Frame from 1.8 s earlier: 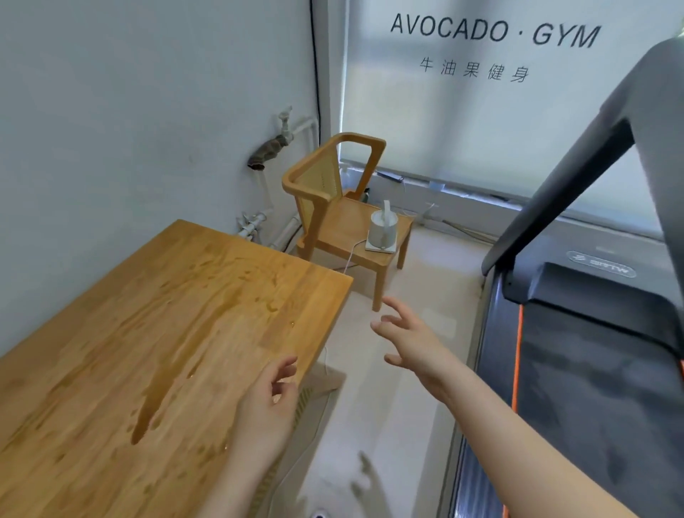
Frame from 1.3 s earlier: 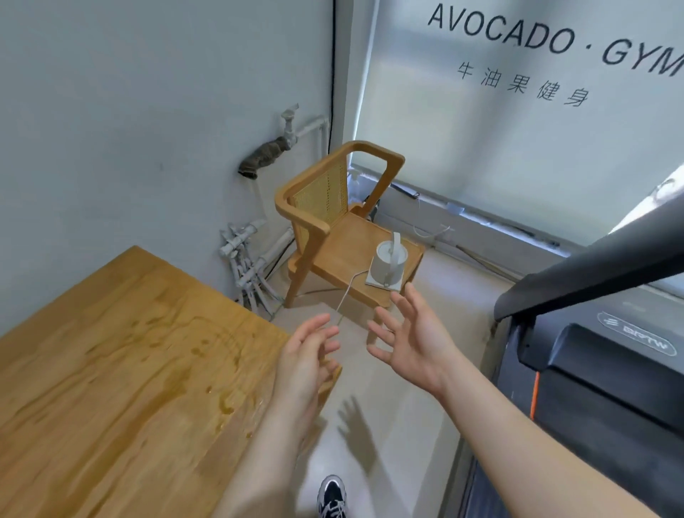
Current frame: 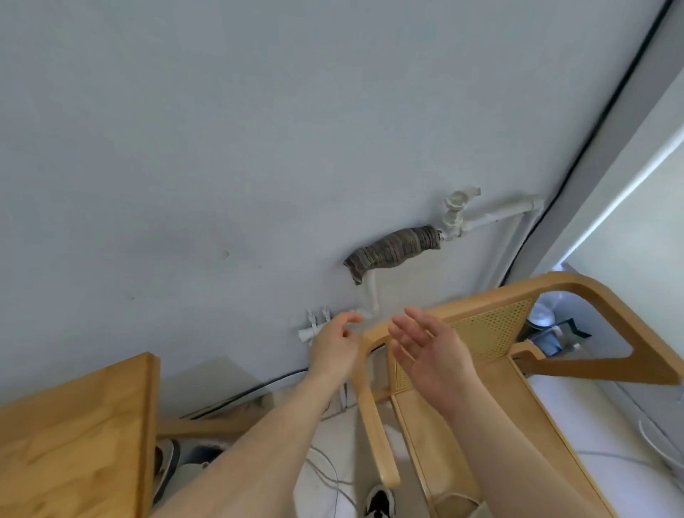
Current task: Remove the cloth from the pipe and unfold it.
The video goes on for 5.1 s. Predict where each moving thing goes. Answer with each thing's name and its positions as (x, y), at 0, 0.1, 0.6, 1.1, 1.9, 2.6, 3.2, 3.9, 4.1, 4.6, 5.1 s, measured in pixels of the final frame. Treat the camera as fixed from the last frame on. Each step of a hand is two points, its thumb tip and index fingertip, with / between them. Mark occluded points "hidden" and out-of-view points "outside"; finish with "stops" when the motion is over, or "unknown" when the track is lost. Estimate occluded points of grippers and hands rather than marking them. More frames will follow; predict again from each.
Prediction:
striped gray cloth: (392, 250) (392, 250) (391, 247) (332, 314) (286, 517) outside outside outside outside outside outside
left hand: (352, 335)/(367, 320) (353, 317)/(372, 303) (363, 275)/(378, 259) (342, 232)/(351, 225) (227, 517)/(239, 495) outside outside outside outside unknown
right hand: (410, 316)/(400, 313) (398, 302)/(390, 295) (383, 295)/(369, 255) (351, 246)/(350, 243) (221, 395)/(227, 443) (62, 502)/(69, 517) outside outside outside unknown

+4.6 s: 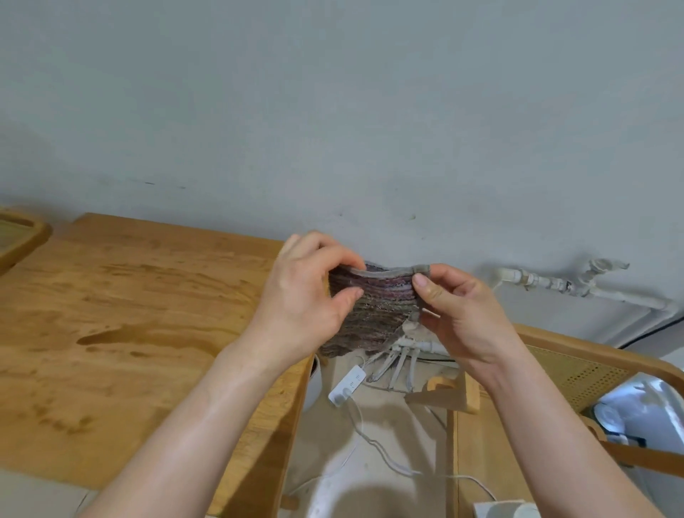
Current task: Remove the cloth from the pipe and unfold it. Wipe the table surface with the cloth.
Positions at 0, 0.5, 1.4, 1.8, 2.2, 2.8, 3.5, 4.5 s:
striped gray cloth: (372, 309) (343, 449) (242, 469) (232, 457) (172, 450) (135, 422) (6, 407) outside
left hand: (363, 290)/(361, 263) (364, 362)/(345, 362) (161, 477)/(169, 463) (154, 472)/(169, 466) (80, 459)/(58, 468) (36, 455)/(34, 461) outside outside
right hand: (413, 281)/(410, 279) (367, 391)/(348, 376) (278, 429)/(268, 415) (194, 509)/(178, 477) (123, 486)/(124, 461) (77, 455)/(80, 424) outside outside

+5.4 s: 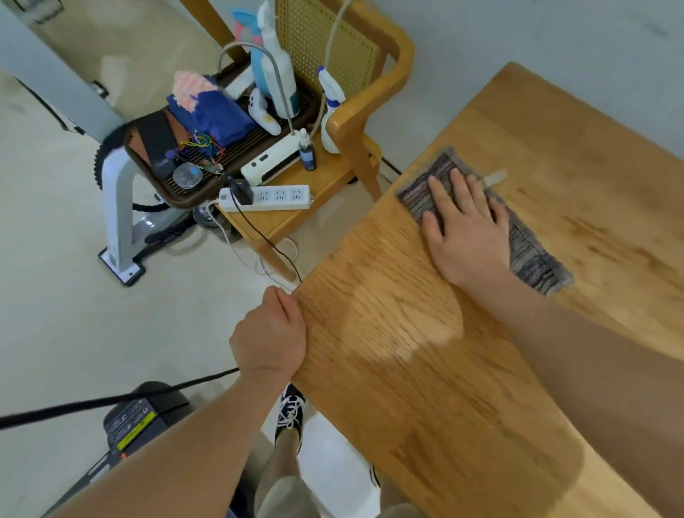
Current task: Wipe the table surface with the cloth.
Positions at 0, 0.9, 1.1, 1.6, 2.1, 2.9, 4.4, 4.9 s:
striped gray cloth: (484, 224) (479, 403) (397, 353) (529, 500) (525, 470) (436, 342) (477, 273) (529, 178)
left hand: (279, 289)/(282, 312) (354, 239)/(345, 262) (353, 239)/(342, 255) (350, 239)/(339, 254) (351, 238)/(338, 254) (350, 241)/(344, 252) (452, 154)/(436, 124) (458, 138)/(441, 120)
right hand: (429, 211)/(434, 180) (451, 340)/(492, 321) (362, 300)/(391, 274) (512, 430)/(572, 431) (545, 414)/(602, 422) (453, 293)/(496, 284) (455, 228)/(480, 205) (520, 130)/(549, 111)

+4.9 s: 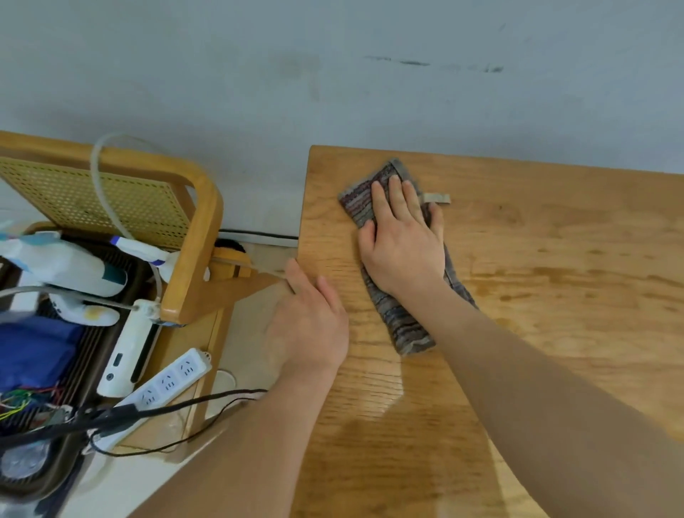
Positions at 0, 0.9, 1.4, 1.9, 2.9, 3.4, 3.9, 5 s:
striped gray cloth: (406, 258) (361, 237) (347, 221) (383, 213) (427, 371) (439, 313) (445, 213) (471, 454)
left hand: (317, 275)/(286, 256) (316, 279)/(287, 257) (318, 278)/(287, 253) (316, 279)/(289, 256) (313, 281)/(293, 265) (331, 293)/(323, 253) (370, 271)/(354, 229) (370, 281)/(357, 239)
right hand: (368, 221)/(379, 183) (317, 207)/(323, 170) (290, 195)/(282, 164) (359, 170)/(370, 138) (390, 337)/(383, 291) (403, 279)/(407, 231) (424, 171)/(430, 139) (416, 410)/(420, 357)

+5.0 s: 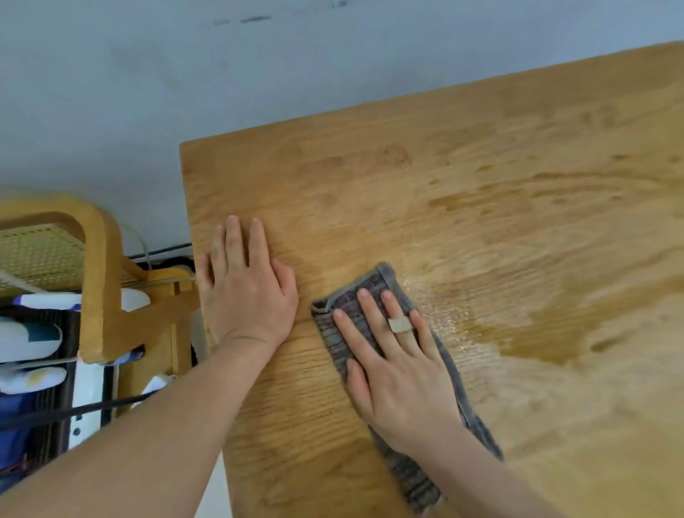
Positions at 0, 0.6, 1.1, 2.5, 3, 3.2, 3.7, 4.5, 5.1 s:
striped gray cloth: (405, 385) (359, 177) (411, 385) outside (466, 479) (478, 510) (453, 346) (432, 380) (423, 317)
left hand: (274, 258)/(250, 221) (271, 253)/(254, 216) (272, 258)/(254, 221) (363, 382)/(359, 324) (363, 380)/(360, 324) (363, 381)/(359, 320) (361, 380)/(357, 321) (345, 284)/(341, 234) (341, 289)/(337, 244)
right hand: (349, 363)/(342, 313) (318, 146)/(321, 111) (361, 369)/(350, 320) (566, 493)/(606, 453) (442, 426)/(458, 373) (444, 471)/(444, 412) (424, 303)/(435, 258) (406, 330)/(427, 286) (386, 286)/(390, 242)

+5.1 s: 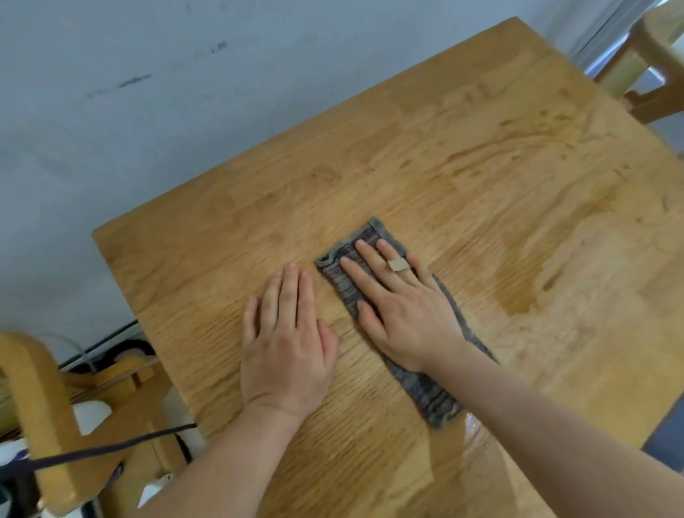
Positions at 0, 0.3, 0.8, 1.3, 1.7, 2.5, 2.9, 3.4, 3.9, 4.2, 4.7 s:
striped gray cloth: (404, 318) (351, 219) (340, 188) (368, 187) (415, 302) (532, 377) (609, 384) (601, 382) (515, 362) (560, 337) (577, 322)
left hand: (320, 322)/(300, 278) (318, 320)/(298, 277) (319, 321)/(299, 279) (320, 321)/(300, 278) (319, 321)/(300, 280) (322, 318)/(298, 273) (468, 392)/(439, 337) (460, 390)/(436, 338) (458, 392)/(434, 338) (459, 390)/(433, 336) (462, 388)/(435, 333)
right hand: (361, 302)/(349, 259) (316, 190)/(312, 156) (302, 162)/(306, 129) (334, 165)/(336, 132) (381, 306)/(360, 264) (510, 330)/(538, 295) (588, 348)/(595, 306) (574, 353)/(574, 307) (488, 344)/(478, 301) (539, 298)/(559, 265) (561, 282)/(577, 249)

